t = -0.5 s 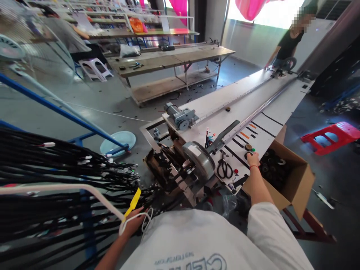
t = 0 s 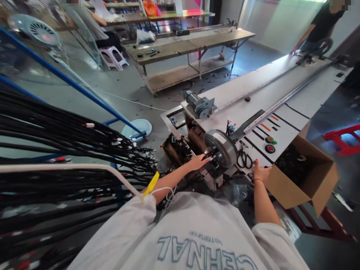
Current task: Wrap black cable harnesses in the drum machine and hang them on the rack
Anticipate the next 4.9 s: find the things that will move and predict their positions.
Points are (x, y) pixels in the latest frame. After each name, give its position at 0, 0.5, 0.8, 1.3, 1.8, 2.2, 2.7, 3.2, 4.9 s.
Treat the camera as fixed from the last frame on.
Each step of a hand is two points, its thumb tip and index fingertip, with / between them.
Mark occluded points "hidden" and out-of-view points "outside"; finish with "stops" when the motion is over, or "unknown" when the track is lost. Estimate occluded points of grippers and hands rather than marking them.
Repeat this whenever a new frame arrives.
black cable harness: (206, 156) (202, 158) (200, 160) (200, 163) (195, 169) (198, 162) (202, 158) (196, 168) (233, 137)
left hand: (208, 159)/(204, 164) (204, 159)/(201, 167) (202, 162)/(200, 169) (201, 165)/(199, 169) (194, 171)/(193, 177) (198, 165)/(196, 171) (203, 161)/(201, 167) (193, 175)/(192, 180) (234, 138)/(232, 142)

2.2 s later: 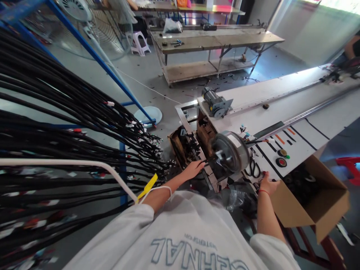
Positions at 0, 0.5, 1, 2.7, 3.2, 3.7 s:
black cable harness: (206, 161) (210, 158) (202, 166) (245, 143) (239, 144) hidden
left hand: (205, 164)/(202, 170) (211, 161)/(208, 167) (199, 173)/(196, 178) (245, 145)/(242, 148) (242, 145)/(239, 151) unknown
right hand: (266, 172)/(275, 180) (266, 172)/(276, 179) (265, 171)/(277, 180) (270, 126)/(266, 120) (269, 123)/(269, 130) (270, 158)/(284, 160)

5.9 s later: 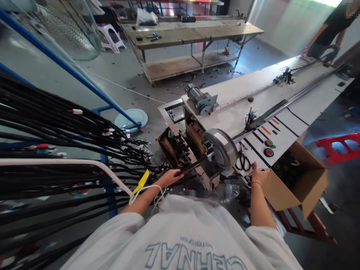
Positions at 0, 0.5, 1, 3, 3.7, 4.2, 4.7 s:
black cable harness: (190, 168) (190, 169) (199, 164) (212, 154) (201, 158) (208, 154) (214, 157)
black-handled scissors: (242, 159) (242, 159) (242, 159) (242, 159) (214, 163) (247, 188) (241, 160)
left hand: (184, 175)/(180, 177) (184, 172)/(183, 176) (197, 173)/(193, 175) (214, 153)/(209, 158) (206, 145)/(202, 136) (208, 154)/(212, 153) (215, 158)/(215, 161)

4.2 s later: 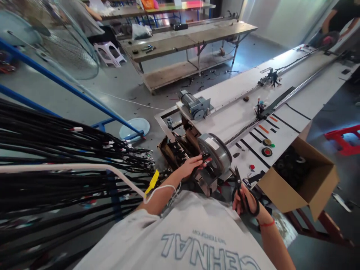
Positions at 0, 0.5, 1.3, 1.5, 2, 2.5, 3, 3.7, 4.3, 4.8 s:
black cable harness: (202, 160) (210, 162) (195, 175) (194, 173) (202, 165) (201, 156) (199, 156) (194, 169) stops
black-handled scissors: (242, 194) (239, 163) stops
left hand: (202, 160)/(206, 158) (210, 163)/(211, 166) (194, 187)/(184, 192) (193, 182)/(189, 185) (202, 165)/(200, 172) (197, 157)/(198, 163) (201, 161)/(199, 168) (189, 177)/(189, 178) (190, 175)/(190, 176) (193, 173)/(192, 174)
right hand: (242, 183)/(240, 201) (262, 150)/(266, 149) (267, 148)/(273, 146) (268, 148)/(273, 146) (268, 145)/(273, 144) (202, 160)/(203, 159) (201, 156)/(201, 147) (253, 162)/(265, 172) stops

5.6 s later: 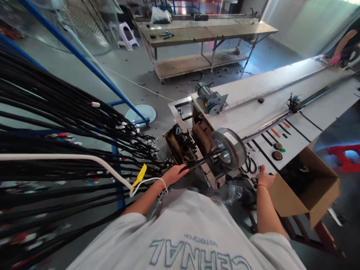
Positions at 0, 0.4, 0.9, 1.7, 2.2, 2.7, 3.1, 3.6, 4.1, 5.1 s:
black cable harness: (196, 164) (204, 163) (212, 158) (200, 165) (207, 159) (209, 159) (198, 162) (201, 160) (205, 162) (205, 166)
left hand: (188, 170)/(188, 171) (199, 167)/(197, 172) (211, 161)/(209, 165) (187, 171)/(187, 172) (202, 162)/(200, 166) (209, 162)/(206, 163) (188, 170)/(185, 171) (192, 166)/(192, 164) (202, 161)/(200, 172) (201, 175)/(207, 167)

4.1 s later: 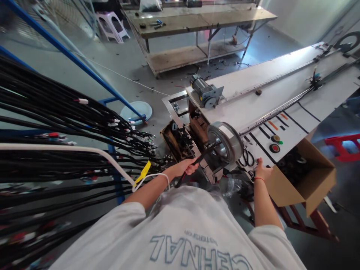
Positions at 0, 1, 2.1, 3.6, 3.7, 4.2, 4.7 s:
left hand: (198, 156)/(196, 167) (197, 170)/(203, 161) (198, 163)/(203, 163) (190, 162)/(191, 161) (193, 163)/(195, 164) (196, 159)/(195, 157) (204, 160)/(201, 169)

